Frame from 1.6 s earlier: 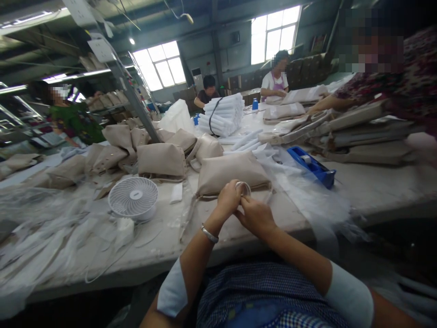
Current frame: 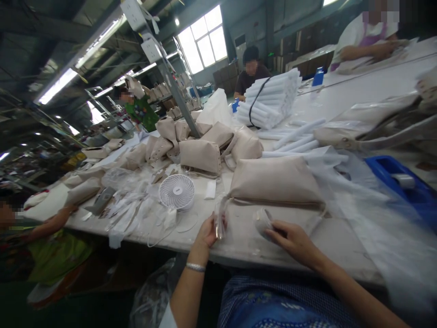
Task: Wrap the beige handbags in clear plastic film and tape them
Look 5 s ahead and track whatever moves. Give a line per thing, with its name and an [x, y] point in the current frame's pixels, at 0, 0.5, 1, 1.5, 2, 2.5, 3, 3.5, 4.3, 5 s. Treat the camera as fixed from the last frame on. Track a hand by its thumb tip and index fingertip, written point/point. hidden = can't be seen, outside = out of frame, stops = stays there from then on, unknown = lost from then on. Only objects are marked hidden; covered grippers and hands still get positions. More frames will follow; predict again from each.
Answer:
beige handbag with strap: [274, 181] [286, 154] [301, 161] [309, 165] [310, 165] [256, 172] [259, 174] [264, 179] [278, 188] [267, 188]
brown cardboard strip: hidden hidden hidden hidden hidden hidden hidden [289, 167] [287, 185] [257, 157]
left hand: [219, 210]/[224, 214] [248, 166]/[246, 163] [260, 160]/[260, 151] [272, 166]/[277, 167] [263, 159]/[260, 156] [242, 143]/[240, 142] [248, 151]/[248, 151] [266, 144]/[264, 149] [274, 173]/[277, 159] [275, 170]/[266, 162]
right hand: [266, 229]/[269, 237] [283, 184]/[277, 179] [272, 184]/[265, 165] [278, 188]/[277, 163] [277, 195]/[275, 168] [310, 193]/[299, 190] [292, 179]/[290, 182] [302, 175]/[291, 176] [283, 177]/[266, 179] [290, 175]/[269, 177]

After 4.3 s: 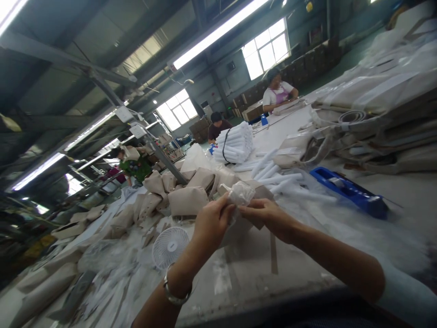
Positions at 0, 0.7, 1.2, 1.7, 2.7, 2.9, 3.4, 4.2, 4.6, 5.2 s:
beige handbag with strap: [242, 217] [235, 219] [237, 218] [238, 221] [231, 224] [240, 221] [239, 226] [235, 214] [235, 220] [229, 235]
brown cardboard strip: [247, 213] [223, 198] [234, 212] [235, 212] hidden hidden hidden hidden hidden hidden
piece of clear tape: hidden hidden hidden hidden hidden hidden hidden [381, 208] [346, 205] [249, 213]
left hand: [236, 207]/[237, 196] [235, 205]/[232, 199] [240, 212]/[235, 210] [238, 216]/[238, 212] [250, 222]/[239, 202] [247, 218]/[243, 207] [242, 218]/[238, 212] [242, 219]/[237, 214] [244, 213]/[243, 208] [253, 219]/[253, 214]
right hand: [240, 209]/[235, 213] [244, 206]/[236, 210] [243, 214]/[240, 210] [242, 214]/[245, 216] [245, 213]/[245, 212] [249, 212]/[243, 205] [326, 192]/[324, 186] [379, 204]/[380, 210] [349, 207]/[349, 209] [252, 216]/[261, 226]

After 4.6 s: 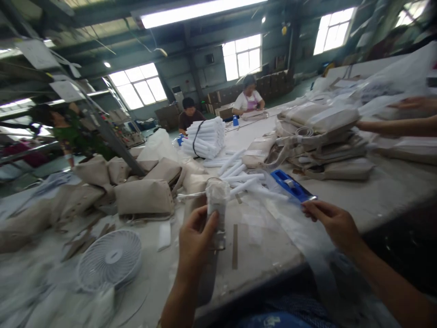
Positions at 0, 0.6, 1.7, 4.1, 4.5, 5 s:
beige handbag with strap: [205, 223] [197, 242] [205, 238] [216, 254] [222, 223] [219, 255]
piece of clear tape: [300, 204] [222, 215] [228, 224] hidden hidden hidden
left hand: [217, 214]/[214, 209] [228, 221]/[226, 215] [226, 234]/[224, 223] unknown
right hand: [303, 207]/[301, 208] [226, 218]/[233, 229] [229, 226]/[246, 238] [257, 228]/[241, 236] [257, 228]/[255, 219] [262, 266]/[254, 251]

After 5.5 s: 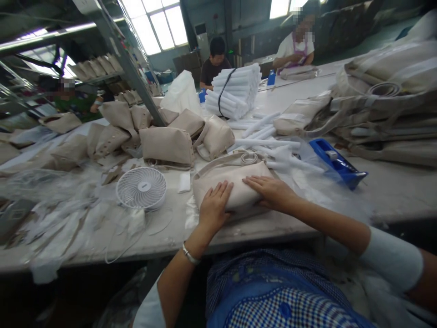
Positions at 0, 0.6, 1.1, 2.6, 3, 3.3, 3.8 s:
left hand: [231, 212]/[232, 185] [235, 209]/[242, 188] [234, 207]/[245, 190] [225, 215]/[225, 194] [232, 202]/[230, 186] stops
right hand: [257, 203]/[244, 181] [262, 199]/[245, 189] [270, 195]/[254, 189] [235, 205]/[226, 189] [238, 203]/[230, 191] [253, 208]/[247, 213] [246, 199]/[240, 199]

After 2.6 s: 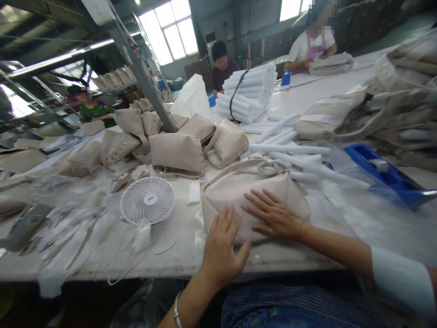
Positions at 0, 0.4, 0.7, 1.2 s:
left hand: [243, 241]/[242, 213] [249, 221]/[247, 203] stops
right hand: [254, 226]/[243, 207] [258, 225]/[248, 209] [278, 234]/[269, 239] [269, 221]/[260, 220]

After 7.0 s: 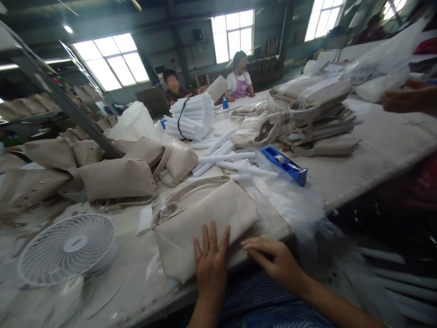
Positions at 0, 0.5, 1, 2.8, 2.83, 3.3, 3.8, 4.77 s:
beige handbag with strap: [205, 226] [203, 226] [189, 215] [192, 208] [190, 206] [188, 195] [193, 200] [195, 202]
white foam padding strip: [225, 235] [220, 219] [215, 205] hidden hidden [209, 178] [211, 183] [218, 190]
small translucent plastic sheet: hidden hidden hidden hidden hidden [256, 205] [260, 219] [274, 258]
left hand: [217, 249]/[229, 228] [220, 249]/[223, 227] [194, 238]/[190, 218] [203, 226]/[205, 208] [198, 225]/[201, 205] [193, 210]/[185, 189] [197, 214]/[187, 193] [200, 220]/[196, 197]
right hand: [249, 250]/[241, 245] [239, 252]/[238, 248] [263, 210]/[256, 199] [212, 251]/[205, 253] [224, 242]/[217, 242] [259, 217]/[252, 217] unknown

